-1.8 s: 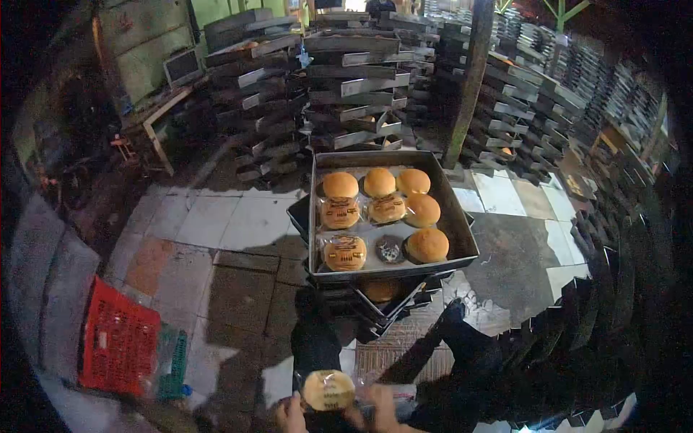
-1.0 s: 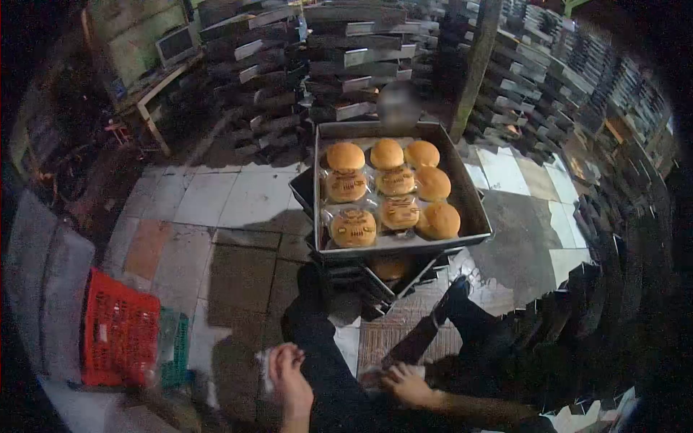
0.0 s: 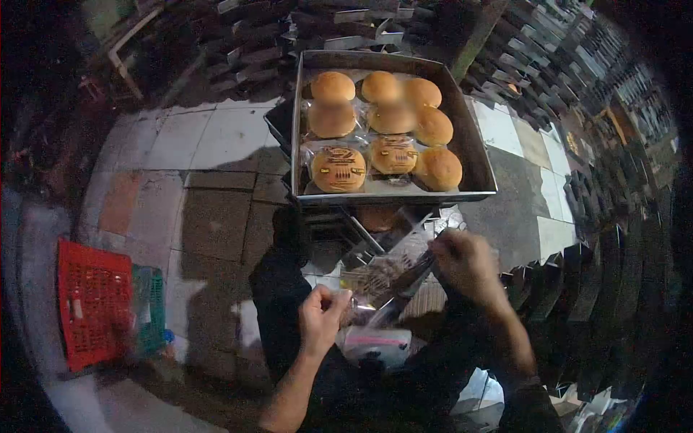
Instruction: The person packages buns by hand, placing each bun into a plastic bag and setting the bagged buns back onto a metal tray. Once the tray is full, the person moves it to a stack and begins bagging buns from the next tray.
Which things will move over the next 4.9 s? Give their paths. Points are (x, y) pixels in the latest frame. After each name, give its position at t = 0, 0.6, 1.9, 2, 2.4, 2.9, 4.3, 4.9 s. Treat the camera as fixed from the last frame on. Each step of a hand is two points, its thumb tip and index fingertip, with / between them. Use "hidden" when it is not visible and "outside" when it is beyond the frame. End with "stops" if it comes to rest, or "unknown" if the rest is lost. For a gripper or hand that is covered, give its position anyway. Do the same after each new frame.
round golden bun: (439, 169) (439, 169) (469, 199) (454, 260) (444, 307) (337, 317) (293, 258) (264, 259)
clear printed plastic bag: (392, 271) (368, 269) (375, 261) (377, 278) (381, 304) (339, 284) (301, 253) (272, 257)
left hand: (346, 289)/(338, 300) (314, 268)/(325, 277) (328, 281)/(331, 277) (339, 282)/(344, 275) (350, 326)/(349, 316) (259, 298)/(282, 248) (244, 266)/(279, 243) (214, 270)/(247, 244)
right hand: (430, 260)/(430, 259) (401, 206)/(385, 167) (494, 164)/(472, 164) (476, 222)/(460, 211) (484, 281)/(461, 278) (327, 429)/(334, 351) (422, 408)/(406, 400) (407, 422)/(388, 406)

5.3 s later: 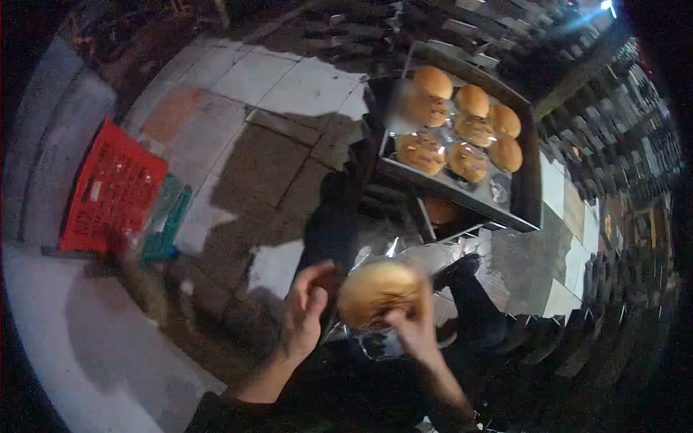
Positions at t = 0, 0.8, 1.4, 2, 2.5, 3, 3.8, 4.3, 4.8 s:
round golden bun: (379, 294) (331, 353) (315, 322) (508, 192) stops
clear printed plastic bag: (377, 294) (336, 340) (316, 320) (508, 192) stops
round golden bun: (505, 153) (505, 153) (505, 153) (505, 153) (505, 153) (505, 153) (505, 153) (506, 158) (520, 193)
clear printed plastic bag: hidden hidden hidden hidden (390, 333) (430, 303) (441, 227) (428, 200) (440, 217)
left hand: (318, 290)/(328, 265) (326, 309)/(317, 309) (296, 314)/(308, 329) (314, 279)/(326, 287) (382, 285)/(385, 287) (399, 290)/(402, 289) (383, 216)/(399, 215) (389, 196)/(393, 197) (407, 219)/(410, 216)
right hand: (381, 314)/(412, 266) (365, 310)/(374, 314) (341, 342)/(341, 319) (411, 321)/(408, 306) (380, 346)/(384, 333) (491, 276)/(487, 281) (497, 257)/(502, 251) (512, 135)/(514, 133) (556, 181)/(538, 172)

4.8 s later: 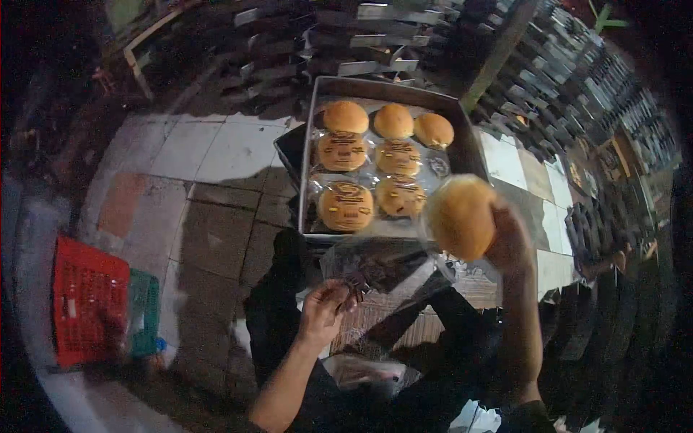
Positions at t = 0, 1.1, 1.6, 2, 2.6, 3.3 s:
round golden bun: (463, 218) (311, 337) (291, 322) (289, 306) (283, 319) (311, 387)
clear printed plastic bag: (379, 276) (310, 349) (294, 340) (301, 319) (286, 331) (309, 387)
left hand: (344, 289)/(347, 285) (299, 315)/(330, 296) (246, 324)/(294, 294) (248, 308)/(285, 284) (240, 316)/(268, 292) (286, 386)/(287, 379)
right hand: (500, 197)/(477, 189) (352, 417)/(337, 397) (356, 379)/(361, 362) (373, 409)/(371, 403) (378, 408)/(365, 398) (336, 377)/(331, 374)

